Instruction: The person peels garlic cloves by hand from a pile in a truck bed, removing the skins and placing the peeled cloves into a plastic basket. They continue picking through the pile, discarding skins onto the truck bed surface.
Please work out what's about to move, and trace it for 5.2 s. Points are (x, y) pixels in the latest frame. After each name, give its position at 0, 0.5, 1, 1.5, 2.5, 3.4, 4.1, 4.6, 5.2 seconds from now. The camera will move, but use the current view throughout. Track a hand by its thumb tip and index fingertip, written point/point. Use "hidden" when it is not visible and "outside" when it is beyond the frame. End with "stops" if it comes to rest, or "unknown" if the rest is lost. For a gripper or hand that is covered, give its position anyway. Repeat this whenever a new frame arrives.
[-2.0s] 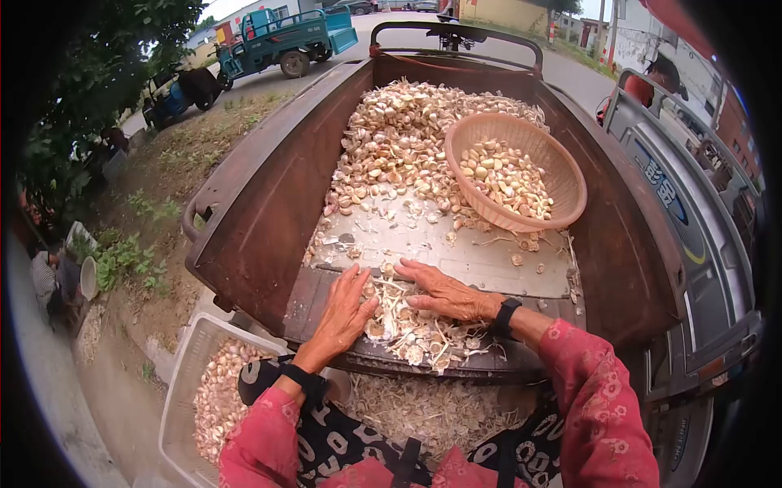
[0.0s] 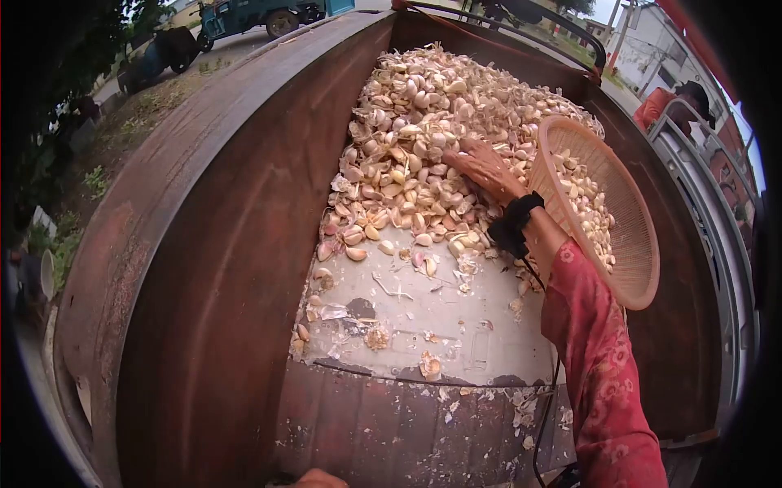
batch of unpeeled garlic cloves: hidden (407, 326) (397, 314) (388, 327) (421, 317) stops
small garlic piece: hidden hidden hidden hidden (488, 428) (631, 466) hidden hidden hidden
pale garlic clove: hidden hidden hidden hidden hidden hidden hidden (555, 457) (578, 463)

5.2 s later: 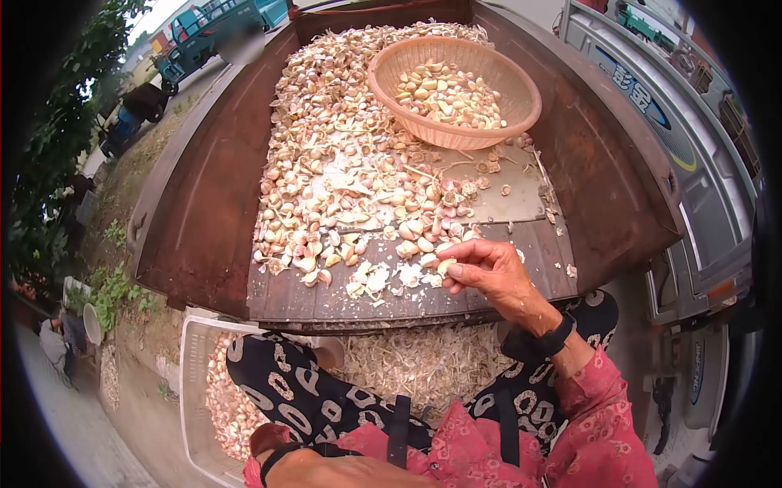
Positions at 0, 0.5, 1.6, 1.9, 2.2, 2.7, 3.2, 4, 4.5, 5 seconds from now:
pale garlic clove: (446, 267) hidden (460, 296) (451, 275) (428, 268) (401, 256) (376, 246) (383, 310) hidden hidden
small garlic clove: hidden hidden hidden hidden hidden (295, 228) (323, 264) (404, 364) hidden hidden
left hand: outside (418, 140)/(405, 107) (349, 222)/(343, 211) (338, 222)/(339, 216) (342, 218)/(344, 213) (301, 226)/(301, 219) (314, 263)/(321, 253) (401, 378)/(389, 375) (248, 386)/(240, 366) outside
right hand: (451, 270)/(441, 257) (622, 403)/(597, 396) (473, 290)/(453, 286) (457, 261)/(441, 263) (430, 251)/(417, 255) (398, 252)/(393, 250) (376, 244)/(367, 241) (400, 277)/(370, 300) (472, 74)/(447, 76) (451, 170)/(440, 155)

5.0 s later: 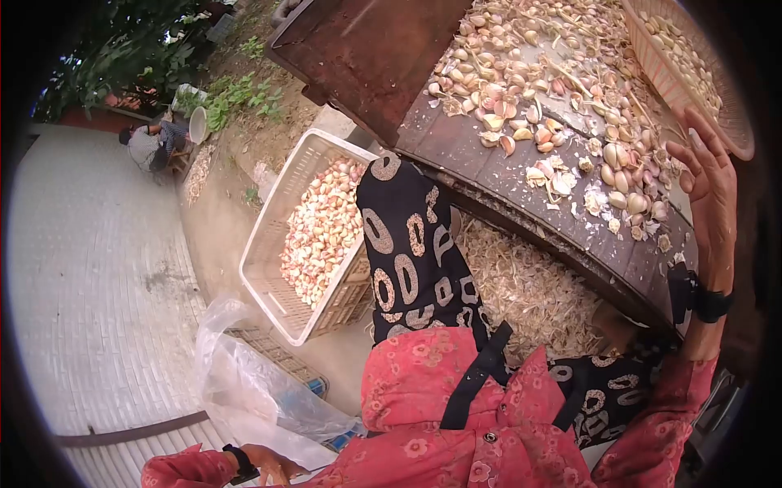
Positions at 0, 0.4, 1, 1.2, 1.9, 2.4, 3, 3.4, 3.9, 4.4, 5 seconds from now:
left hand: (294, 484)/(304, 469) (156, 435)/(150, 424) outside outside outside (451, 105)/(459, 101) (475, 89)/(469, 84) (485, 104)/(485, 88) (497, 111)/(488, 103) (498, 106)/(502, 102) (511, 112)/(510, 106)
right hand: (695, 137)/(685, 113) (686, 155)/(674, 127) (301, 473)/(274, 419) outside/(307, 486) (486, 291)/(482, 313) (507, 125)/(496, 110) (513, 126)/(513, 111) outside/(346, 460) outside/(339, 483) (531, 101)/(523, 99) (541, 113)/(534, 115)

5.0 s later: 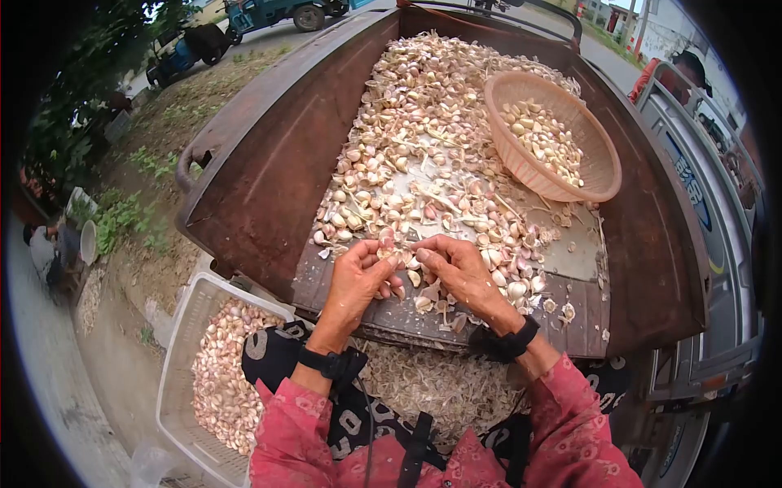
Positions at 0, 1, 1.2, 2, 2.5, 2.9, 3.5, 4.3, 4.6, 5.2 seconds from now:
pale garlic clove: (411, 260) (469, 447) (470, 391) (461, 272) hidden hidden hidden hidden hidden hidden
unpeeled garlic clove: hidden hidden hidden hidden (485, 258) (462, 269) (447, 290) (462, 381) (468, 448) (413, 301)
handful of garlic cloves: hidden hidden hidden (394, 265) (391, 271) (422, 283) (438, 308) hidden hidden (408, 315)
left hand: (396, 258)/(393, 249) (445, 439)/(438, 421) outside (388, 263)/(394, 253) (385, 266)/(393, 255) (452, 280)/(446, 269) (435, 279)/(451, 281) outside (453, 464)/(452, 422) (404, 281)/(423, 288)
right hand: (422, 254)/(415, 254) (470, 421)/(460, 402) outside (473, 258)/(453, 246) (492, 258)/(489, 245) (472, 274)/(469, 257) (464, 293)/(456, 277) (486, 280)/(487, 272) (496, 277)/(490, 271) (446, 274)/(445, 261)

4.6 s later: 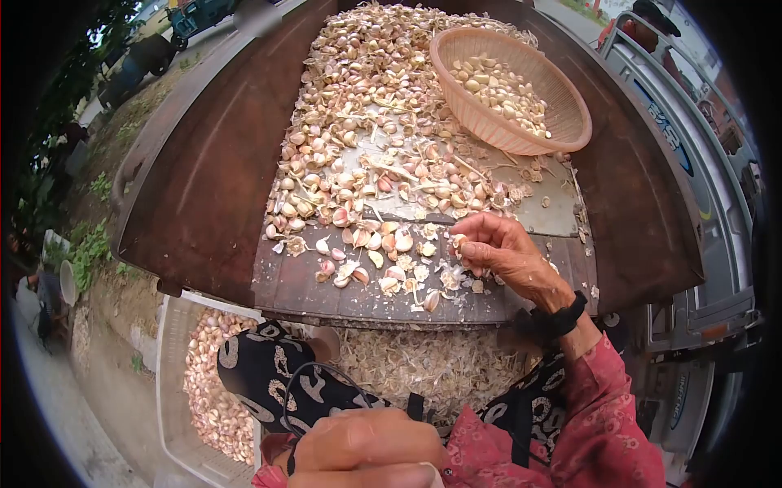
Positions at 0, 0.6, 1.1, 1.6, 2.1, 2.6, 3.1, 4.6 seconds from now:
unpeeled garlic clove: (434, 477) (375, 286) (371, 281) hidden hidden hidden hidden hidden
handful of garlic cloves: hidden (372, 302) (366, 292) (350, 263) (346, 267) (339, 268) (307, 270) hidden
left hand: outside/(406, 454) (362, 266)/(383, 270) (352, 264)/(375, 257) (321, 242)/(340, 234) (330, 234)/(349, 231) (315, 236)/(338, 233) (283, 243)/(296, 242) (358, 273)/(358, 258)
right hand: (463, 247)/(456, 240) (408, 250)/(405, 236) (392, 231)/(391, 222) (377, 234)/(376, 226) (381, 230)/(383, 223) (388, 224)/(387, 217) (362, 252)/(359, 242) (406, 269)/(404, 262)

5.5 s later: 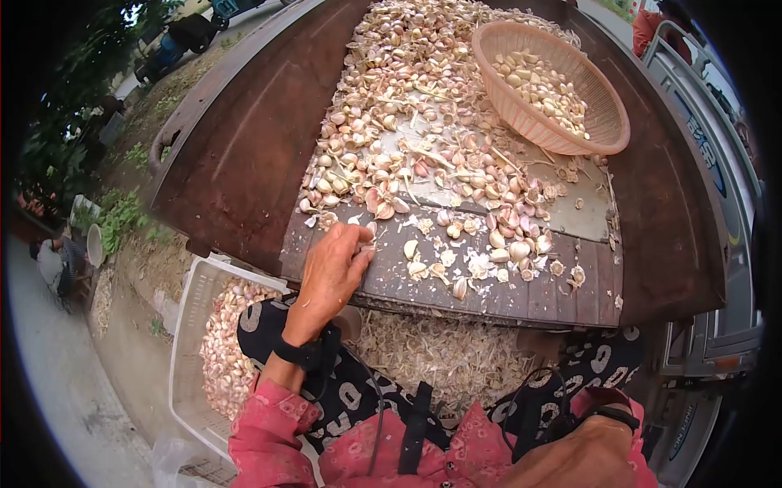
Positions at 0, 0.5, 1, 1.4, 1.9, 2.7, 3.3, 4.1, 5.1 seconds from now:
handful of garlic cloves: hidden hidden hidden hidden (377, 277) (392, 276) (394, 275) (418, 282) (401, 272)
pale garlic clove: (448, 346) (476, 460) (437, 258) hidden hidden hidden hidden hidden hidden
left hand: (369, 251)/(366, 240) (367, 246)/(363, 238) outside outside (359, 248)/(383, 257) (389, 244)/(406, 253) (407, 264)/(412, 263) (423, 285)/(422, 251) (407, 248)/(418, 244)
right hand: outside (494, 443)/(469, 429) (431, 269)/(432, 261) (422, 269)/(423, 260) outside (456, 226)/(457, 215) (429, 258)/(429, 251) (430, 252)/(407, 264) (497, 228)/(497, 217)

